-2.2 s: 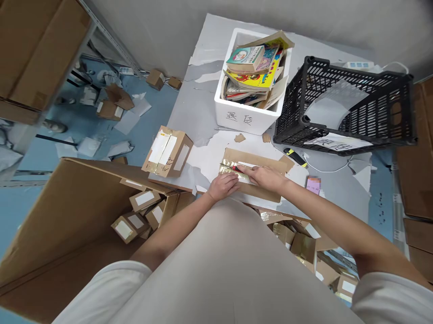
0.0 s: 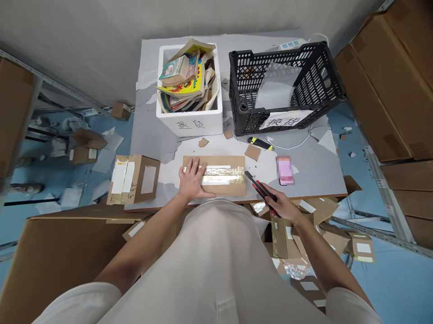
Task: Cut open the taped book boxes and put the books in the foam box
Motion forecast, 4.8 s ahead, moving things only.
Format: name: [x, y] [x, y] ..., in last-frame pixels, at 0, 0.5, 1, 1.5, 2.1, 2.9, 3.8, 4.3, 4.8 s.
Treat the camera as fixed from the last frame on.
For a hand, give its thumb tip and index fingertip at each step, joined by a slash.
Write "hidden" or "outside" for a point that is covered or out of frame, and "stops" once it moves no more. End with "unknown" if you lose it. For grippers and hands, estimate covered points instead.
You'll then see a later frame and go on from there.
long taped cardboard box: [214, 176] [211, 164] [207, 166] [206, 166] [202, 166] [201, 165] [200, 165] [201, 180] [200, 166]
red and black utility knife: [262, 191] [282, 191] [259, 190] [236, 188] [242, 154] [245, 168] [255, 178] [243, 175] [236, 171]
left hand: [213, 194]/[206, 163] [218, 183]/[199, 159] [187, 176]/[187, 175] [191, 154]/[184, 140] [180, 182]/[170, 179] [202, 185]/[192, 160] [194, 190]/[175, 161] [171, 181]/[173, 173] [179, 182]/[179, 169]
right hand: [264, 197]/[260, 183] [279, 198]/[277, 184] unknown

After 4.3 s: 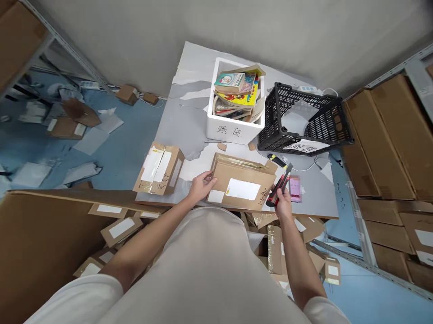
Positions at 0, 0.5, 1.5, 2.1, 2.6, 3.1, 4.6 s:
long taped cardboard box: [241, 183] [239, 170] [241, 183] [241, 181] stops
red and black utility knife: [279, 185] [275, 181] [267, 173] [231, 179] [270, 187] [288, 197] [279, 210]
left hand: [216, 179]/[213, 171] [218, 181]/[215, 168] [231, 200]/[231, 191] [230, 200]/[230, 191] [230, 197]/[229, 190] [237, 200]/[235, 180] [239, 198]/[237, 166]

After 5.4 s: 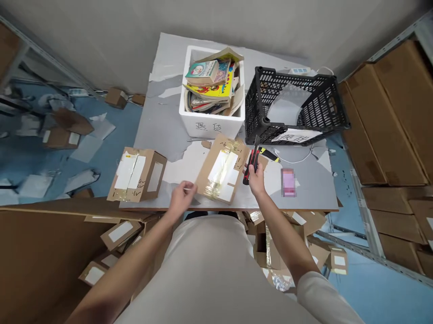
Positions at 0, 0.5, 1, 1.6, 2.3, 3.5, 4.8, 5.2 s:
long taped cardboard box: [222, 168] [226, 172] [221, 173] [221, 170] [219, 171] [223, 176] [217, 176] [220, 172]
red and black utility knife: [251, 163] [250, 205] [260, 168] [261, 185] [260, 201] [255, 201] stops
white foam wrapping sheet: hidden hidden hidden hidden hidden hidden [214, 177] [205, 154]
left hand: [197, 187]/[193, 186] [216, 147]/[214, 137] [197, 183]/[186, 168] [219, 190]/[211, 162] [215, 186]/[209, 163] [213, 192]/[207, 181] [210, 183]/[203, 183] [206, 184]/[197, 161]
right hand: [251, 166]/[250, 160] [252, 206]/[251, 203] [260, 172]/[259, 165] [263, 193]/[263, 178] [266, 211]/[262, 193] [236, 176]/[231, 162] [225, 184]/[226, 185] [243, 181]/[241, 176]

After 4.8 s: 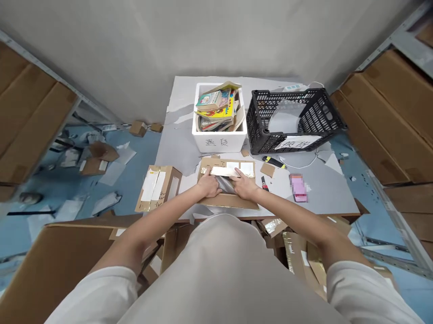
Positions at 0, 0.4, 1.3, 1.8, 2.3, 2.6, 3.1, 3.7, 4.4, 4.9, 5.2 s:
white foam wrapping sheet: [225, 184] [215, 164] [206, 173] [210, 160] [172, 163] [170, 183] [157, 180] stops
small yellow and green book: hidden [230, 184] hidden hidden [234, 164] [236, 159] [224, 162] [241, 171] [232, 161] [243, 170] [232, 160]
left hand: [222, 190]/[216, 191] [218, 190]/[210, 170] [201, 177]/[203, 172] [199, 165]/[204, 161] [155, 166]/[158, 156] [173, 172]/[166, 159] [208, 179]/[214, 177] [218, 182]/[224, 183] [211, 178]/[213, 174] [223, 181]/[227, 184] [204, 178]/[212, 177]
right hand: [235, 190]/[237, 191] [251, 185]/[249, 181] unknown

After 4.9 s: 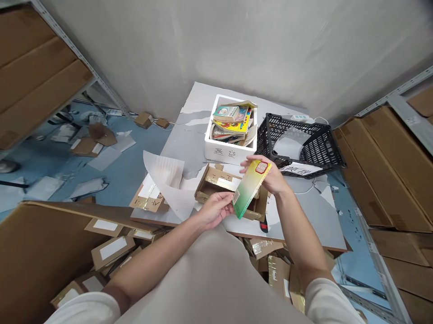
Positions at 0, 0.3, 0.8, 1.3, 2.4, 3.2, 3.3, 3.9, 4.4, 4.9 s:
long taped cardboard box: [230, 192] [230, 192] [230, 192] [230, 192] [230, 192] [235, 194] [236, 195] [321, 213] outside outside
white foam wrapping sheet: [170, 183] [170, 183] [170, 183] [170, 183] [190, 188] [192, 185] [193, 186] [261, 188] [359, 244] [390, 322]
small yellow and green book: [251, 187] [240, 174] [241, 179] [243, 153] [198, 130] stops
left hand: [236, 196]/[238, 198] [218, 188]/[223, 188] [223, 193]/[223, 190] [214, 184]/[213, 179] [183, 203]/[186, 202] [206, 209]/[207, 197] [206, 208]/[207, 197] [250, 210]/[244, 195] [328, 288]/[321, 265] outside/[336, 317]
right hand: [253, 171]/[250, 159] [257, 164]/[253, 162] [260, 160]/[251, 159] [252, 140]/[252, 138] [286, 206]/[288, 203] [247, 221]/[250, 214] [246, 220]/[249, 214] [315, 246]/[316, 233] outside outside

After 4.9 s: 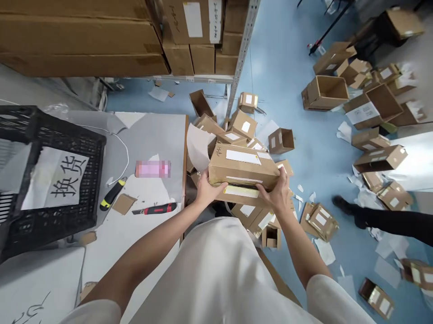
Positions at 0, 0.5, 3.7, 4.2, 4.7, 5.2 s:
white foam wrapping sheet: [199, 147] [214, 162] hidden hidden hidden hidden
smaller taped cardboard box: hidden hidden outside [132, 278] [142, 261] [140, 264]
left hand: [226, 185]/[215, 172] [231, 191]/[223, 176] outside outside [138, 308]/[127, 308] [129, 313]/[126, 308]
right hand: [259, 184]/[281, 166] [261, 186]/[271, 180] outside [126, 288]/[128, 262] [155, 250]/[141, 239] [141, 252]/[134, 244]

